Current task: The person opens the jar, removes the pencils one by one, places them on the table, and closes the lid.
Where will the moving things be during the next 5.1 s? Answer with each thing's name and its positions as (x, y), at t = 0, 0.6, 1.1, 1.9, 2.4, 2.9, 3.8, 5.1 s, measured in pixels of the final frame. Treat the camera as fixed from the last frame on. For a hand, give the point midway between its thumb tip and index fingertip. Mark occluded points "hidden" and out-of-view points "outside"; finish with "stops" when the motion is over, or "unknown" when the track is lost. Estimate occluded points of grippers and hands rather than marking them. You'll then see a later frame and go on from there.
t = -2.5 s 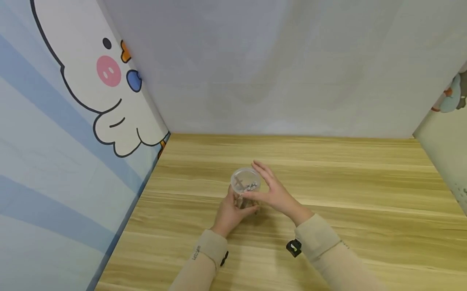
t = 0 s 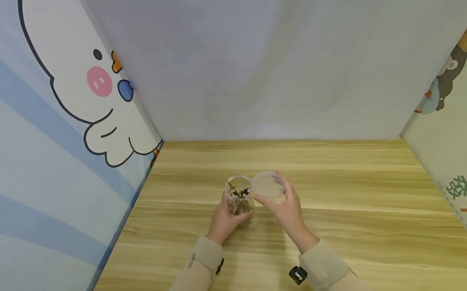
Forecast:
clear round plastic lid: (268, 184) (289, 190) (309, 199) (347, 216) (372, 222) (383, 224) (382, 227) (377, 226)
right hand: (261, 181) (280, 187) (299, 195) (335, 209) (357, 215) (369, 217) (370, 220) (380, 217)

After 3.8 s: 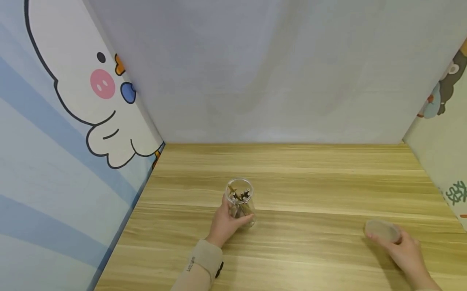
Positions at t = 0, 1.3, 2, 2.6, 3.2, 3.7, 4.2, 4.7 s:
right hand: (370, 224) (380, 221) (360, 202) (328, 191) (298, 188) (274, 189) (253, 189) (237, 188)

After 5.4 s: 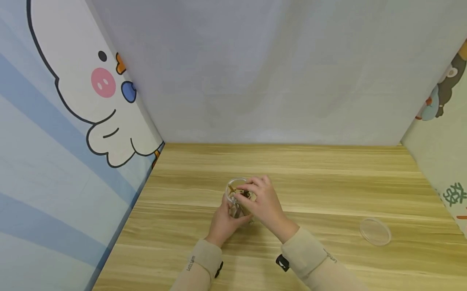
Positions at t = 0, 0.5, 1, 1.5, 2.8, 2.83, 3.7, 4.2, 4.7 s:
black striped pencil: hidden hidden (240, 199) (243, 192) (257, 163) (258, 164) (268, 198) (267, 211) (267, 221)
right hand: (233, 190) (230, 190) (234, 185) (240, 172) (257, 128) (257, 128) (264, 160) (263, 175) (262, 185)

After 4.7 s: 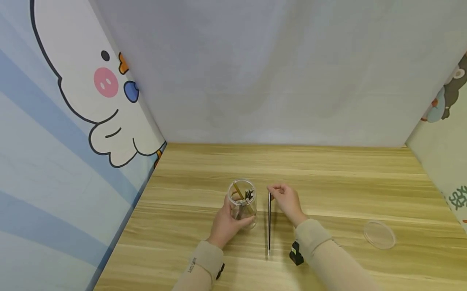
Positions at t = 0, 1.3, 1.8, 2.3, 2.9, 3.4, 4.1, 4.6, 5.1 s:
right hand: (264, 186) (264, 196) (263, 196) (263, 195) (263, 193) (264, 192) (260, 188) (252, 187) (243, 188)

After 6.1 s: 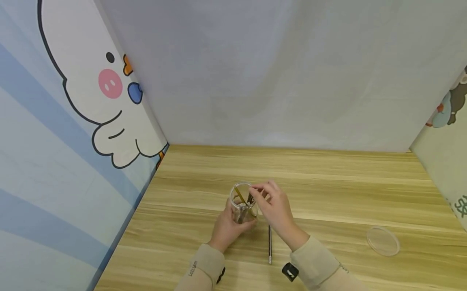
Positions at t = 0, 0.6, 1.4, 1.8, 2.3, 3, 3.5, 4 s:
yellow pencil: (247, 203) (251, 194) (275, 174) (289, 171) (293, 186) (289, 212) (283, 223) (281, 230)
right hand: (246, 187) (260, 175) (294, 156) (309, 146) (305, 153) (290, 174) (279, 184) (274, 190)

